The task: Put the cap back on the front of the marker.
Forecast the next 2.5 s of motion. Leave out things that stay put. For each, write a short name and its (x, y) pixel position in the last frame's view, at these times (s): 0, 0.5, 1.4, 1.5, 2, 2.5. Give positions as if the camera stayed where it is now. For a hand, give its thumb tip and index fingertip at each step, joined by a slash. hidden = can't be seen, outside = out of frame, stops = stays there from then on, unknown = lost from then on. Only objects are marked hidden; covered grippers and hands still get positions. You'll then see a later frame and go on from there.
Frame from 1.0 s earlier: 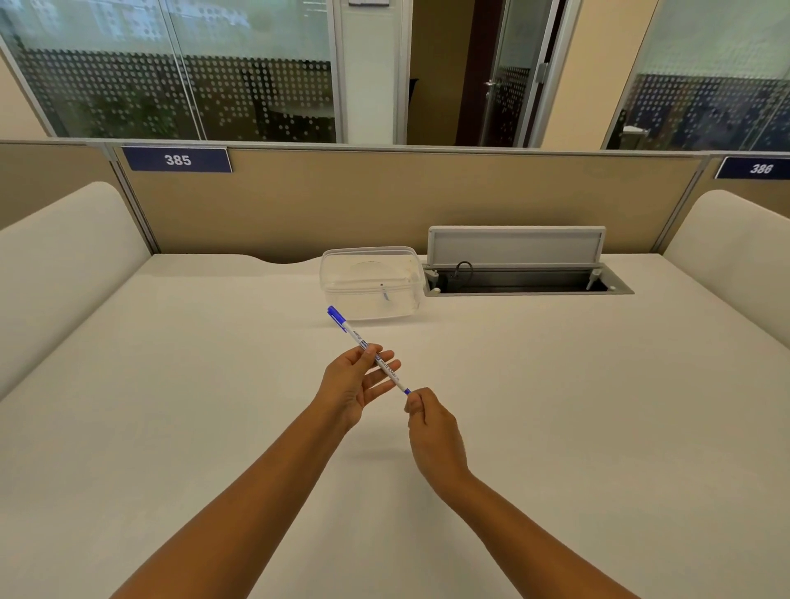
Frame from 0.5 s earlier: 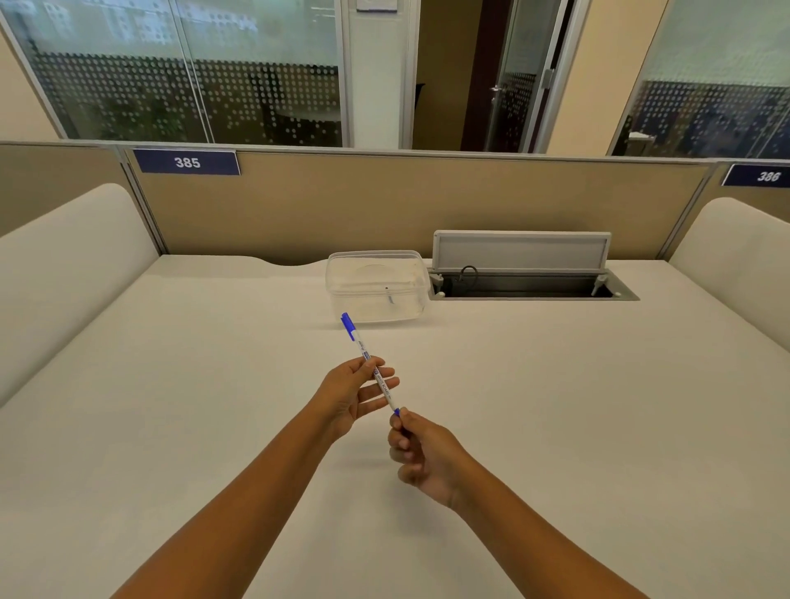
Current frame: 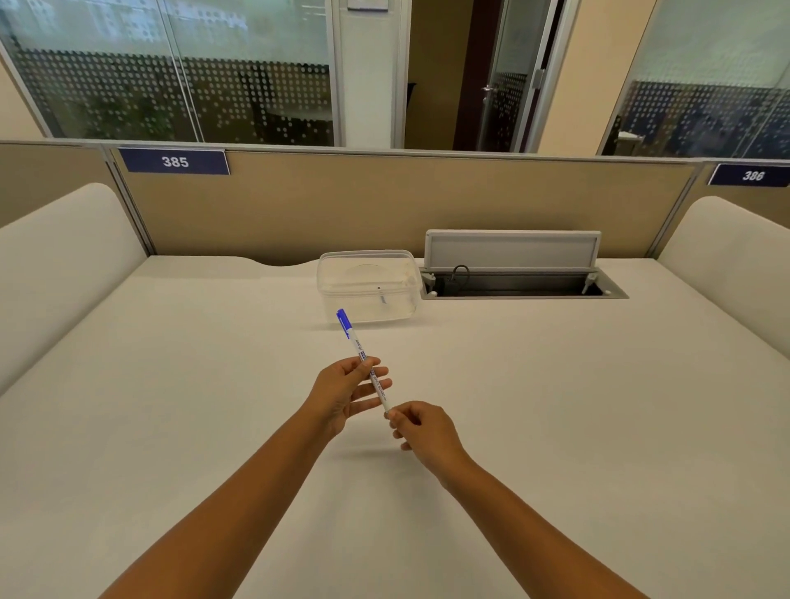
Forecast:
white pen with blue cap: (367, 366) (368, 360) (382, 371) (382, 373) (411, 401) (414, 413)
left hand: (370, 360)/(379, 361) (369, 354)/(378, 357) (387, 367)/(392, 371) (388, 369)/(390, 374) (363, 404)/(360, 387) (358, 423)/(359, 397)
right hand: (391, 409)/(383, 413) (396, 399)/(399, 400) (389, 400)/(396, 386) (386, 401)/(391, 383) (410, 419)/(415, 405) (422, 409)/(426, 400)

